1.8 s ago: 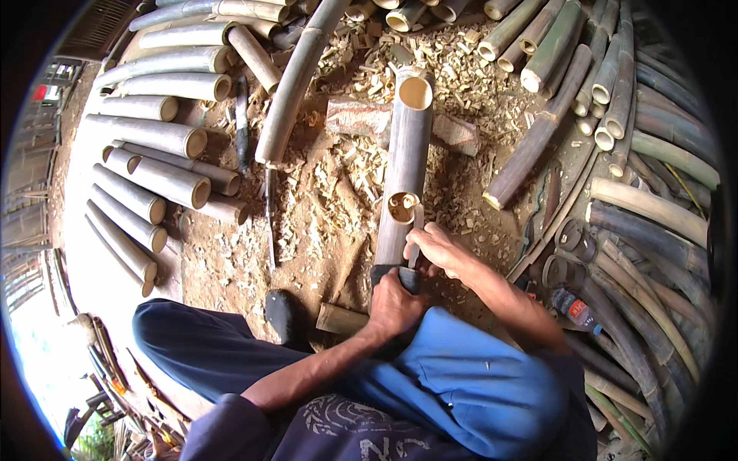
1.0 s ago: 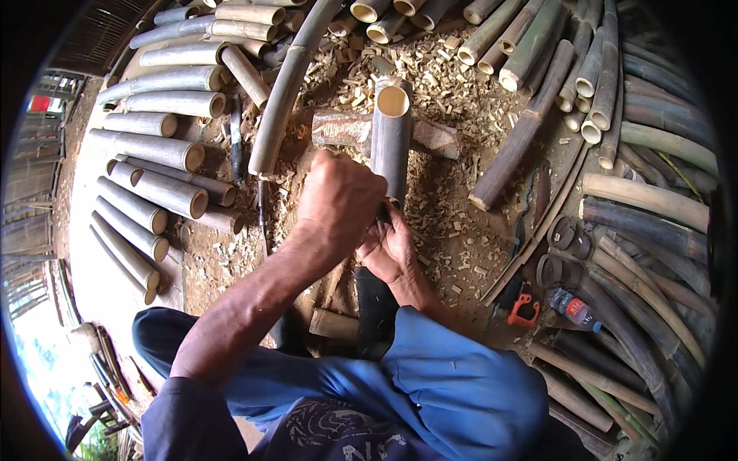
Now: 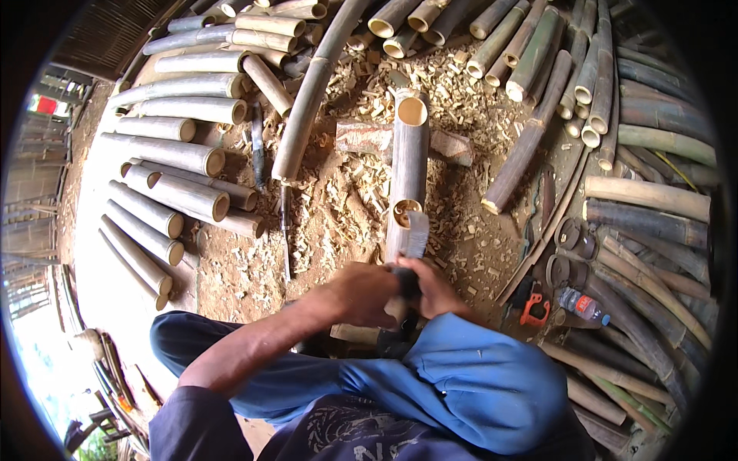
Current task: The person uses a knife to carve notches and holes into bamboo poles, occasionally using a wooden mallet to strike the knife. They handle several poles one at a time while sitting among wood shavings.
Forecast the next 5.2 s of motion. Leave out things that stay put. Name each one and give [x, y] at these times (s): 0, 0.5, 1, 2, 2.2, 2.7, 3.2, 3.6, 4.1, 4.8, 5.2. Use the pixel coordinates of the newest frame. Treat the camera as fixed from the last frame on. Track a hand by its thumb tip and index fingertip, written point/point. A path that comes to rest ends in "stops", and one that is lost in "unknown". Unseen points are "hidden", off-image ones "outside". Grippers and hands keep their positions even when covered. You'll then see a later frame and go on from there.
carving knife with black-wrapped wooden handle: [407, 274] [476, 224] [458, 207] [478, 243] [468, 267] [419, 273] [478, 272] [470, 264] [470, 244] stops
long gray-brown bamboo pole: [324, 60] [324, 60] [324, 60] [324, 60] [324, 60] [324, 60] [322, 69] [318, 70] [415, 65] [488, 216] [498, 237]
left hand: [394, 305]/[389, 292] [471, 235]/[497, 183] [467, 219]/[442, 152] [479, 253]/[461, 178] [470, 273]/[471, 195] [453, 247]/[470, 202] [330, 99]/[306, 78] [337, 97]/[331, 85] [465, 114]/[444, 57] [483, 273]/[503, 216] [480, 289]/[519, 220]
right hand: [405, 250]/[394, 252] [465, 219]/[463, 211] [449, 212]/[449, 201] [444, 239]/[447, 232] [437, 243]/[441, 245] [430, 244]/[410, 256] [470, 273]/[485, 260] [467, 268]/[480, 258] [465, 253]/[480, 236] stops

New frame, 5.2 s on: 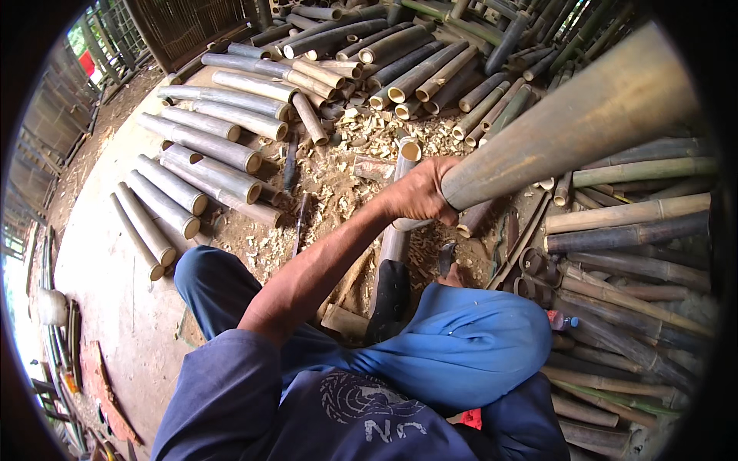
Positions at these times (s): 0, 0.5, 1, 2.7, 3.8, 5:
carving knife with black-wrapped wooden handle: [445, 270] [476, 273] [447, 269] [409, 269] [440, 259] [368, 263]
long gray-brown bamboo pole: [461, 184] [392, 132] [304, 190] stops
left hand: [455, 225]/[474, 183] [376, 167]/[363, 143] [432, 256]/[465, 216] [404, 276]/[437, 275] [443, 263]/[450, 215] [355, 278]/[349, 256]
right hand: [439, 280]/[453, 269] [454, 276]/[461, 267] [421, 256]/[423, 255] [413, 279]/[416, 266] [424, 263]/[424, 250] [393, 249]/[379, 254]

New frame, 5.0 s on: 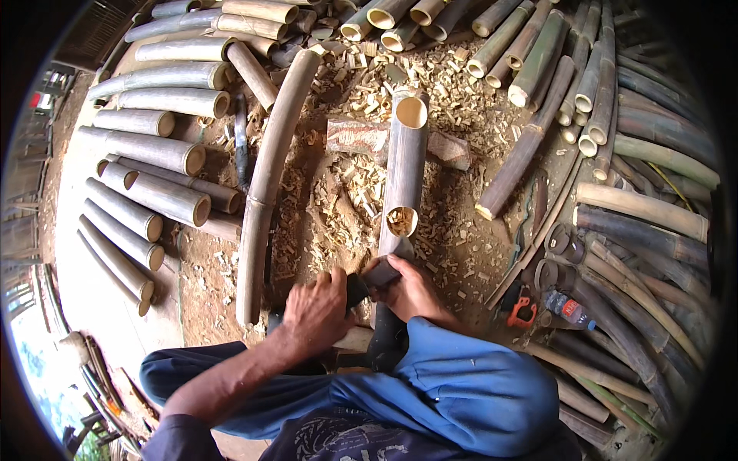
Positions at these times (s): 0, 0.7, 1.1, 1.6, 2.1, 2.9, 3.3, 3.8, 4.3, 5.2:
carving knife with black-wrapped wooden handle: [361, 284] [385, 280] [412, 275] [355, 243] [395, 226] [365, 222] [388, 223] [416, 265] [457, 213] [446, 192]
left hand: [347, 309]/[336, 281] [380, 310]/[368, 296] [430, 309]/[401, 294] [341, 264]/[322, 254] [363, 225]/[358, 229] [344, 221]/[341, 221] [366, 218]/[361, 217] [416, 312]/[429, 298] [458, 222]/[479, 174] [443, 210]/[433, 150]
right hand: [393, 254]/[375, 264] [401, 243]/[388, 252] [409, 250]/[410, 255] [376, 220]/[365, 228] [399, 216]/[386, 218] [386, 213]/[374, 214] [400, 213]/[388, 212] [395, 277]/[394, 261] [453, 206]/[450, 196] [433, 198]/[436, 194]

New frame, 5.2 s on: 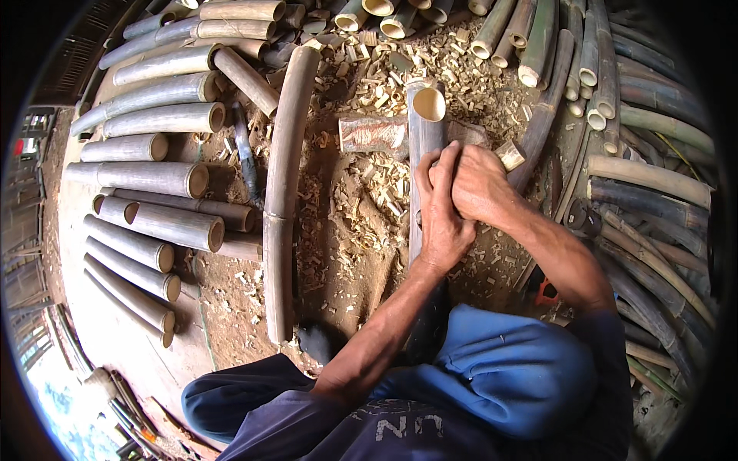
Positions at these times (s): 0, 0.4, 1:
carving knife with black-wrapped wooden handle: [470, 184] [502, 225] [428, 286]
left hand: [471, 205]/[458, 146] [504, 258]/[509, 185] [413, 325]/[398, 276]
right hand: [455, 190]/[457, 186] [468, 242]/[466, 231] [439, 257]/[422, 265]

